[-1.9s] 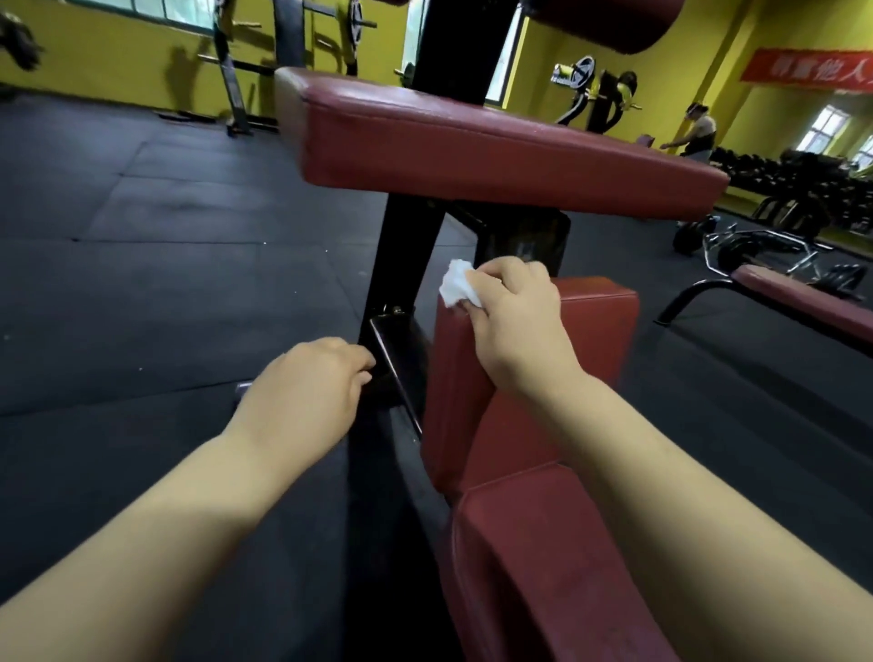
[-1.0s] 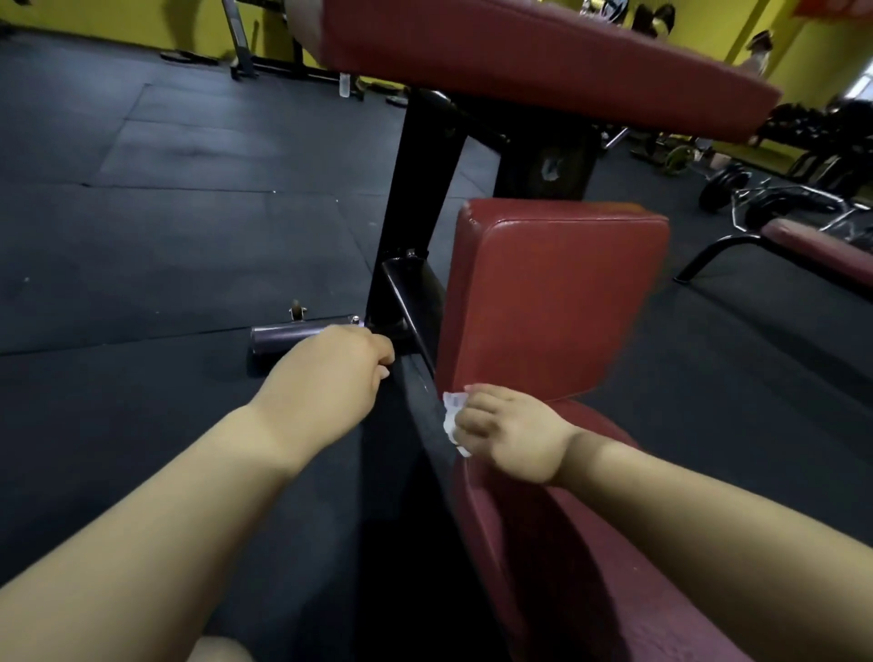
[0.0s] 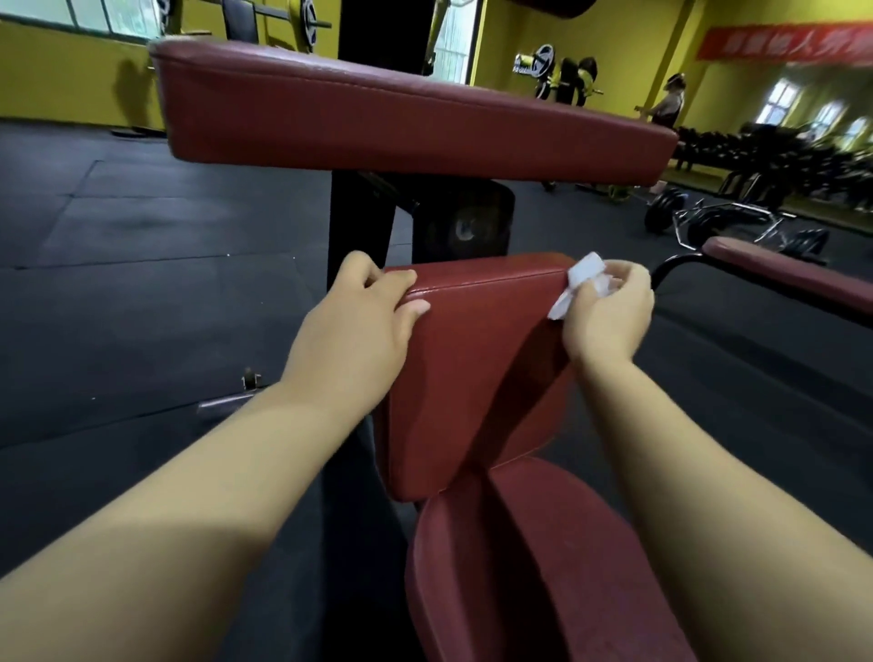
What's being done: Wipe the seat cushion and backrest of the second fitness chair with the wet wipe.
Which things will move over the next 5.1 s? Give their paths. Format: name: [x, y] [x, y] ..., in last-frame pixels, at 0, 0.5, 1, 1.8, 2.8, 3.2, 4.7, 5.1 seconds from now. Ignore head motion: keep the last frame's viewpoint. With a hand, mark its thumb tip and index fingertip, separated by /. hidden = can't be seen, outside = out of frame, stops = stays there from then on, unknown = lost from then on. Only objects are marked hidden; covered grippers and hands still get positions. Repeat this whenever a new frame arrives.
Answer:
white wet wipe: [581, 281] [573, 313] [552, 337] [479, 417] [539, 439] [422, 515] outside outside
left hand: [426, 295]/[411, 258] [426, 292]/[412, 263] [402, 350]/[377, 299] [402, 394]/[382, 358] [410, 438]/[386, 427] [392, 449]/[377, 444] outside outside
right hand: [595, 281]/[598, 263] [590, 324]/[590, 311] [566, 351]/[569, 334] [473, 432]/[465, 439] [551, 438]/[549, 449] [437, 518]/[433, 523] outside outside

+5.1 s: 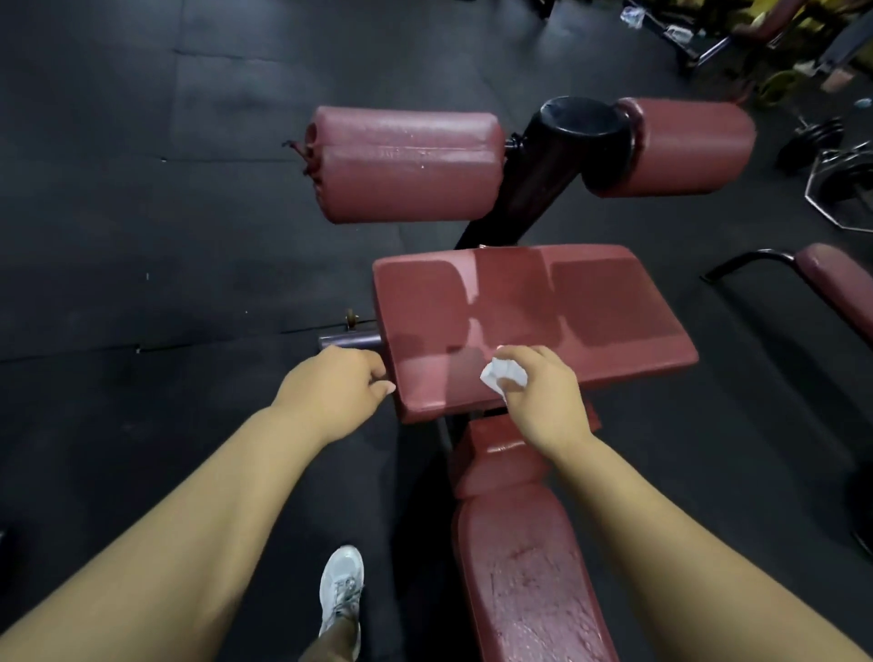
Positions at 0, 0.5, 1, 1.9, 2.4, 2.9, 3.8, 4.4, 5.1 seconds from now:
white wet wipe: [502, 375] [397, 270] [400, 276] [402, 341] [422, 369] [467, 355] [516, 272] [447, 268] [612, 290]
left hand: [392, 378]/[383, 380] [396, 316]/[390, 303] [390, 320]/[384, 311] [389, 324]/[392, 312] [400, 340]/[403, 329] [401, 330]/[422, 323] [405, 314]/[432, 291] [409, 310]/[432, 297] [452, 317]/[485, 296]
right hand: [511, 381]/[497, 353] [412, 281]/[398, 260] [420, 292]/[395, 291] [416, 354]/[412, 347] [433, 392]/[427, 376] [473, 379]/[470, 362] [517, 289]/[508, 283] [460, 280]/[451, 277] [608, 291]/[607, 292]

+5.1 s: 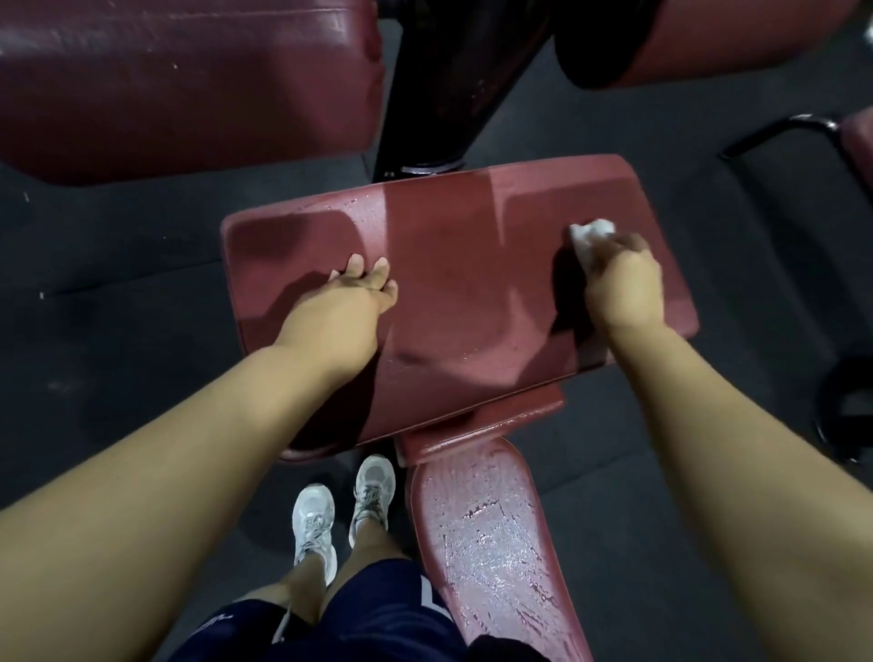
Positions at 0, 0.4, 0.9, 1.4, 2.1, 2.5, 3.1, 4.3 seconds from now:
white wet wipe: [589, 239] [487, 338] [558, 333] [596, 301] [637, 220] [624, 176] [619, 164] [439, 173]
left hand: [342, 310]/[398, 264] [362, 320]/[407, 277] [380, 316]/[420, 299] [439, 274]/[477, 243] [413, 250]/[455, 221] [407, 254]/[455, 219] [396, 261]/[451, 222] [382, 230]/[416, 185]
right hand: [583, 243]/[583, 239] [497, 365]/[479, 341] [560, 366]/[547, 326] [607, 338]/[592, 305] [635, 242]/[619, 215] [626, 198]/[602, 175] [624, 191]/[601, 166] [438, 166]/[443, 165]

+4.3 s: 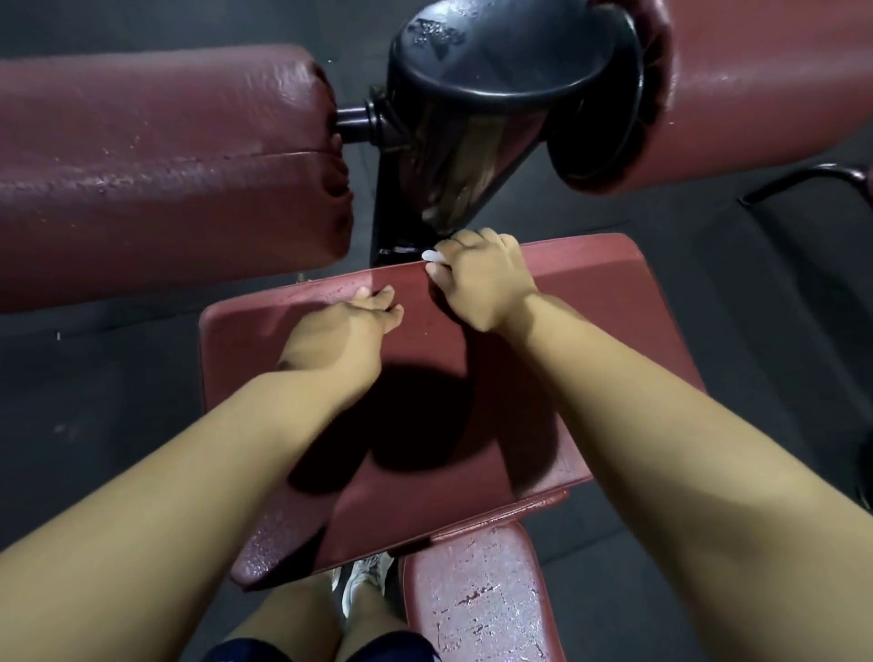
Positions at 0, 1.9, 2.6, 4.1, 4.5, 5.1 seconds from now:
white wet wipe: [434, 257] [725, 438] [543, 506] [205, 526] [201, 458] [195, 366]
left hand: [367, 327]/[406, 276] [482, 424]/[525, 405] [341, 500]/[387, 477] outside/[56, 564] outside/[68, 519] [50, 538]/[113, 483]
right hand: [432, 253]/[439, 247] [738, 435]/[708, 463] [540, 512]/[541, 526] [228, 563]/[248, 563] [204, 455]/[205, 438] [184, 368]/[197, 335]

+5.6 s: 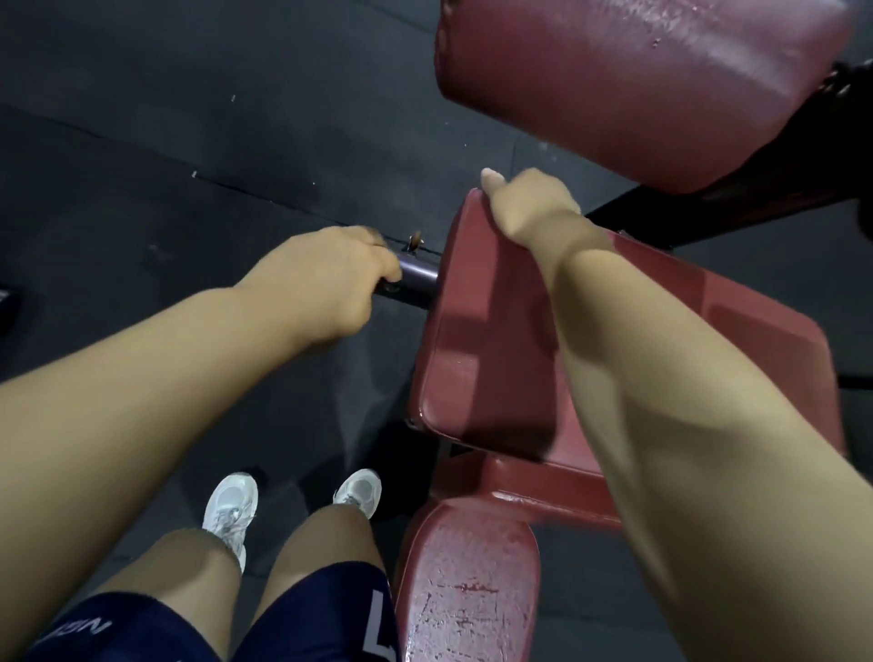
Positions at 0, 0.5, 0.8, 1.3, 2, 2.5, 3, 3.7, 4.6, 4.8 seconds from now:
white wet wipe: [519, 227] [602, 224] [636, 233] [647, 286] [790, 143] [810, 75] [667, 17] [861, 39] [622, 4] outside
red cylindrical roller pad: [641, 75] [641, 75] [641, 75] [641, 75] [641, 75] [596, 112] [620, 107] [650, 119] [674, 116] [673, 115]
left hand: [358, 272]/[405, 263] [466, 301]/[508, 282] [471, 299]/[511, 287] [489, 231]/[518, 238] outside outside outside outside outside outside
right hand: [488, 170]/[513, 194] [619, 229]/[610, 231] [658, 230]/[660, 238] [659, 288]/[668, 295] [807, 176]/[840, 117] [796, 116]/[806, 101] [643, 21]/[678, 3] outside [621, 5]/[636, 18] outside

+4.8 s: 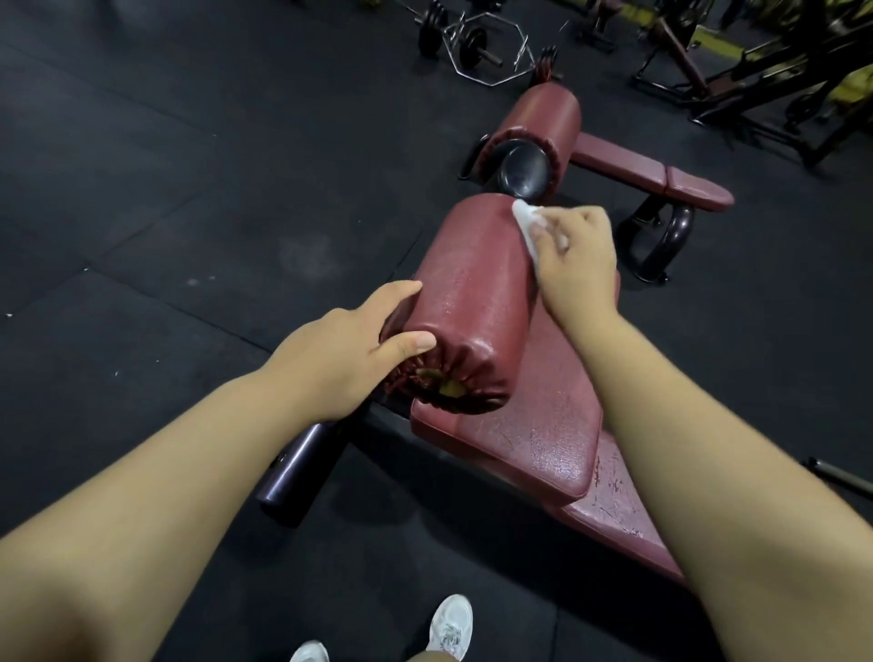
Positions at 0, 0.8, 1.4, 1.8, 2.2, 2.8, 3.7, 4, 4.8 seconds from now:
white wet wipe: [528, 222] [516, 212] [541, 224] [519, 298] [502, 236] [502, 228] [498, 237] [488, 246] [503, 242]
red cylindrical roller pad: [472, 298] [462, 292] [464, 292] [457, 291] [440, 285] [445, 288] stops
left hand: [430, 329]/[421, 275] [462, 347]/[428, 253] [435, 320]/[438, 263] [403, 300]/[410, 262] [421, 313]/[399, 244] [411, 300]/[395, 253] [447, 341]/[424, 248] [418, 311]/[398, 262] [447, 352]/[406, 272]
right hand: [535, 223]/[526, 222] [523, 209]/[515, 208] [535, 207]/[532, 237] [517, 293]/[509, 303] [504, 232]/[505, 236] [511, 217]/[503, 227] [494, 222]/[492, 250] [492, 235]/[495, 246] [494, 240]/[500, 259]

